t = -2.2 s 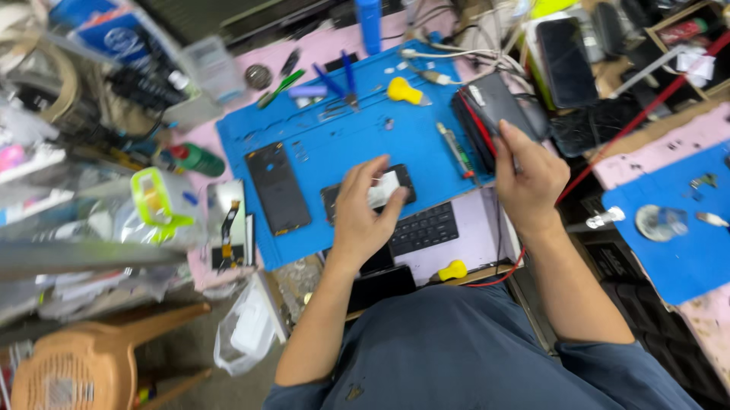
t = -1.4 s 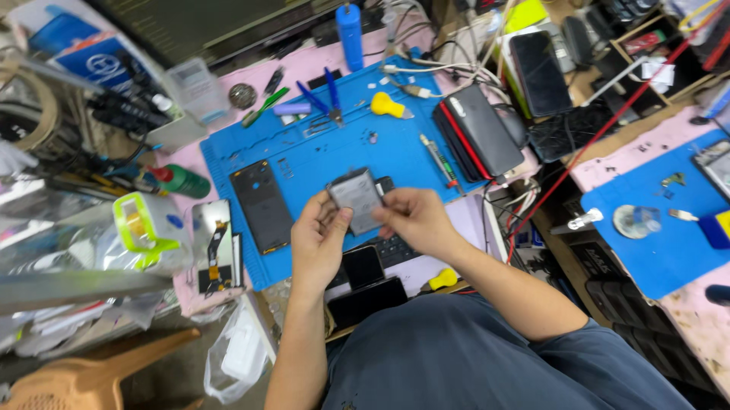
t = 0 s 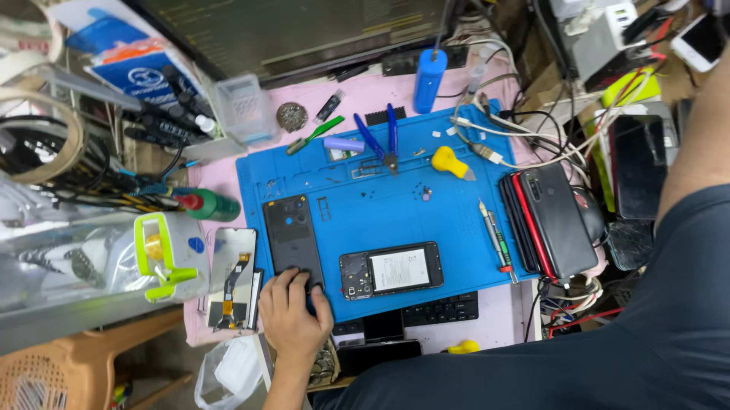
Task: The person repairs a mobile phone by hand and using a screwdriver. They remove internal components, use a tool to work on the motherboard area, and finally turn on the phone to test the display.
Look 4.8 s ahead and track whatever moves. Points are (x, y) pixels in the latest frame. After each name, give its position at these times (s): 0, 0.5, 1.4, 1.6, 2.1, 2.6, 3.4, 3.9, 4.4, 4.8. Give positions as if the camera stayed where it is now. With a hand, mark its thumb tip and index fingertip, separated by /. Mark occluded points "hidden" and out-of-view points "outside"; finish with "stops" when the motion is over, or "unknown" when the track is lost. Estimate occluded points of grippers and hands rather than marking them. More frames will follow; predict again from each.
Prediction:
silver screwdriver with red cap: (494, 237) (494, 237) (479, 224) (476, 219) (480, 232) (487, 238) (480, 246) (481, 254) (478, 252) (476, 250)
left hand: (314, 287)/(305, 274) (314, 288)/(303, 274) (302, 292)/(297, 281) (342, 263)/(343, 253) (414, 200)/(417, 188) (418, 196)/(419, 174) (344, 274)/(344, 248) (343, 275)/(352, 251) (353, 272)/(366, 233) (355, 270)/(360, 235)

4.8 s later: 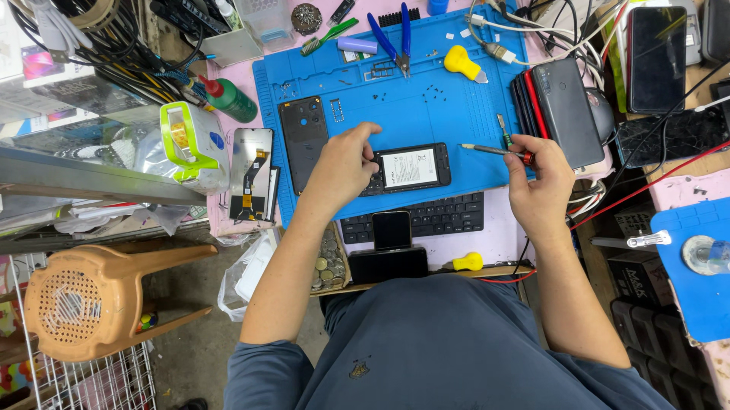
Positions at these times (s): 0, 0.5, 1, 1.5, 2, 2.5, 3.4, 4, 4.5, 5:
silver screwdriver with red cap: (496, 150) (500, 150) (500, 150) (493, 153) (464, 159) (469, 162) (474, 165) (476, 164) (488, 161) (491, 164)
left hand: (375, 169)/(381, 133) (374, 169)/(376, 140) (376, 174)/(376, 158) (377, 173)/(375, 161) (370, 171)/(370, 164) (360, 172)/(361, 167) (367, 180)/(370, 164) (374, 188)/(376, 166) (366, 196)/(368, 172) (378, 177)/(372, 171)
right hand: (509, 155)/(515, 139) (512, 153)/(518, 136) (512, 152)/(520, 135) (503, 157)/(513, 135) (479, 158)/(487, 135) (481, 161)/(488, 138) (486, 161)/(494, 140) (487, 160)/(493, 139) (500, 156)/(509, 136) (502, 158)/(512, 139)

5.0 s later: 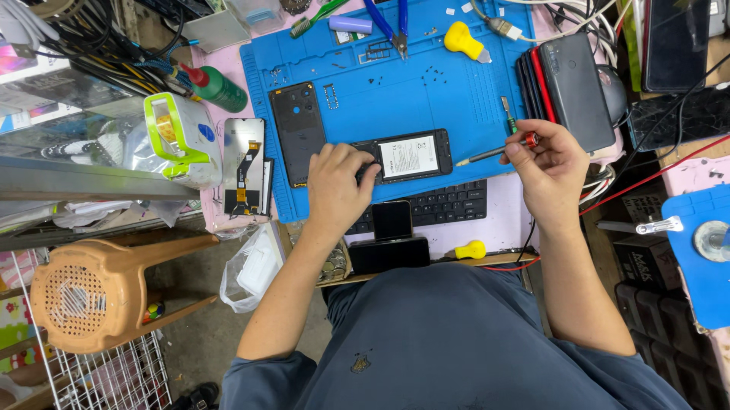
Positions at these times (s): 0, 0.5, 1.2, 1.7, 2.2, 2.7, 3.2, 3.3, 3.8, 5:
left hand: (376, 167)/(370, 161) (368, 164)/(370, 157) (371, 162)/(372, 155) (369, 182)/(370, 170) (372, 188)/(370, 171) (361, 182)/(364, 167) (367, 178)/(370, 159) (369, 178)/(372, 160) (379, 191)/(368, 155) (370, 196)/(363, 127)
right hand: (508, 145)/(518, 124) (509, 146)/(517, 126) (509, 147)/(514, 127) (510, 146)/(517, 125) (509, 145)/(518, 125) (515, 145)/(523, 126) (513, 145)/(522, 126) (513, 147)/(522, 126) (518, 139)/(525, 130) (427, 191)/(406, 131)

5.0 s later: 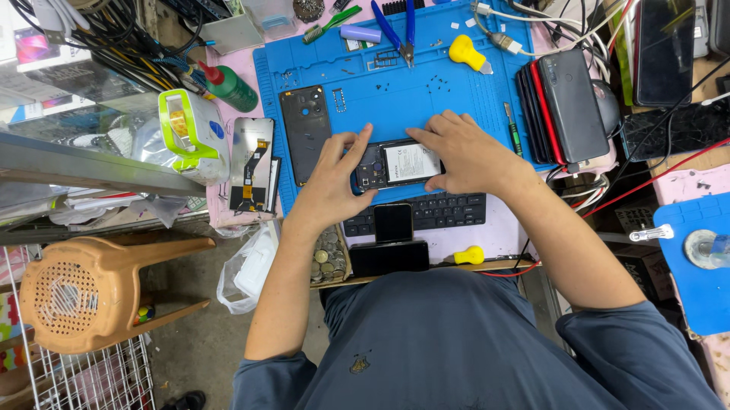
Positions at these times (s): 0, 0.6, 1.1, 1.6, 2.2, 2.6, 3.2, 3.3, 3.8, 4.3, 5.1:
opened black smartphone with white battery label: (398, 164) (394, 133) (433, 195) (430, 209) (425, 214) (426, 206) (392, 183) (394, 185) (404, 181) (420, 164) (469, 156)
silver screwdriver with red cap: hidden (482, 150) (482, 150) (482, 150) (482, 150) (481, 152) (481, 154) (481, 148) (469, 125) (508, 147) (508, 147)
left hand: (375, 194)/(372, 127) (391, 164)/(368, 114) (416, 206)/(409, 137) (414, 195)/(416, 161) (408, 195)/(409, 164) (417, 194)/(419, 166) (385, 171)/(381, 149) (387, 172)/(383, 150) (399, 170)/(394, 147) (391, 167)/(406, 142) (408, 195)/(410, 178)
right hand: (431, 192)/(412, 133) (404, 185)/(422, 128) (450, 168)/(447, 161) (450, 195)/(452, 186) (445, 200)/(449, 194) (442, 178)/(444, 178) (485, 168)/(492, 159) (485, 158)/(492, 154) (447, 169)/(459, 129) (406, 213)/(417, 151) (510, 175)/(460, 127)

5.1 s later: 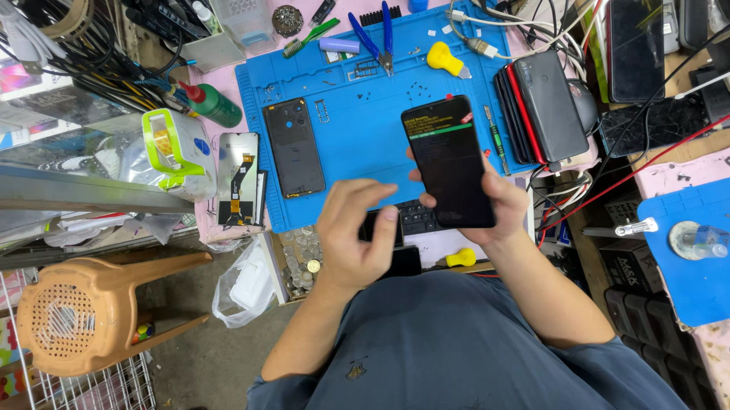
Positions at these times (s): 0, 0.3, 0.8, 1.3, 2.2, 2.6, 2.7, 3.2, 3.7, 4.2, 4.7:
opened black smartphone with white battery label: (448, 163) (441, 156) (439, 161) (435, 163) (457, 153) (401, 167) (394, 168) (394, 167) (406, 178) (412, 187) (412, 188)
silver screwdriver with red cap: (486, 153) (486, 153) (486, 153) (486, 153) (486, 153) (486, 153) (486, 153) (486, 153) (452, 138) (452, 129) (424, 161)
left hand: (389, 205)/(390, 189) (409, 193)/(410, 178) (417, 194)/(417, 197) (416, 197)/(413, 200) (385, 197)/(387, 186) (373, 183)/(363, 152) (384, 187)/(380, 153) (389, 177)/(389, 153) (394, 181)/(397, 156) (402, 185)/(407, 162) (405, 189)/(410, 167)
right hand: (489, 180)/(439, 134) (433, 192)/(445, 138) (425, 202)/(429, 153) (425, 202)/(425, 158) (504, 163)/(442, 124) (401, 203)/(391, 159) (397, 204)/(385, 161) (394, 190)/(386, 152) (457, 152)/(460, 135) (463, 142)/(468, 135) (450, 166)/(445, 157)

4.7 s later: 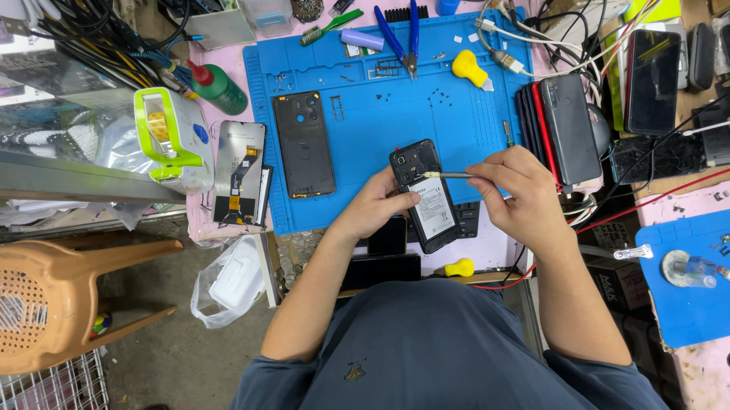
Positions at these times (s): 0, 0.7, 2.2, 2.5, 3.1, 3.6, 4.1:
opened black smartphone with white battery label: (424, 196) (426, 198) (422, 199) (422, 197) (418, 191) (419, 181) (407, 167)
silver screwdriver with red cap: (459, 175) (458, 175) (438, 186) (449, 181) (515, 147) (521, 152) (562, 141)
left hand: (418, 196)/(424, 174) (420, 196)/(424, 176) (416, 193)/(422, 172) (415, 192)/(421, 171) (410, 189)/(419, 166) (407, 173)/(401, 136) (420, 153)/(429, 139)
right hand: (473, 179)/(471, 170) (486, 189)/(461, 176) (433, 169)/(429, 165) (439, 162)/(434, 161) (489, 139)/(486, 128) (496, 146)/(499, 132) (503, 143)/(510, 121)

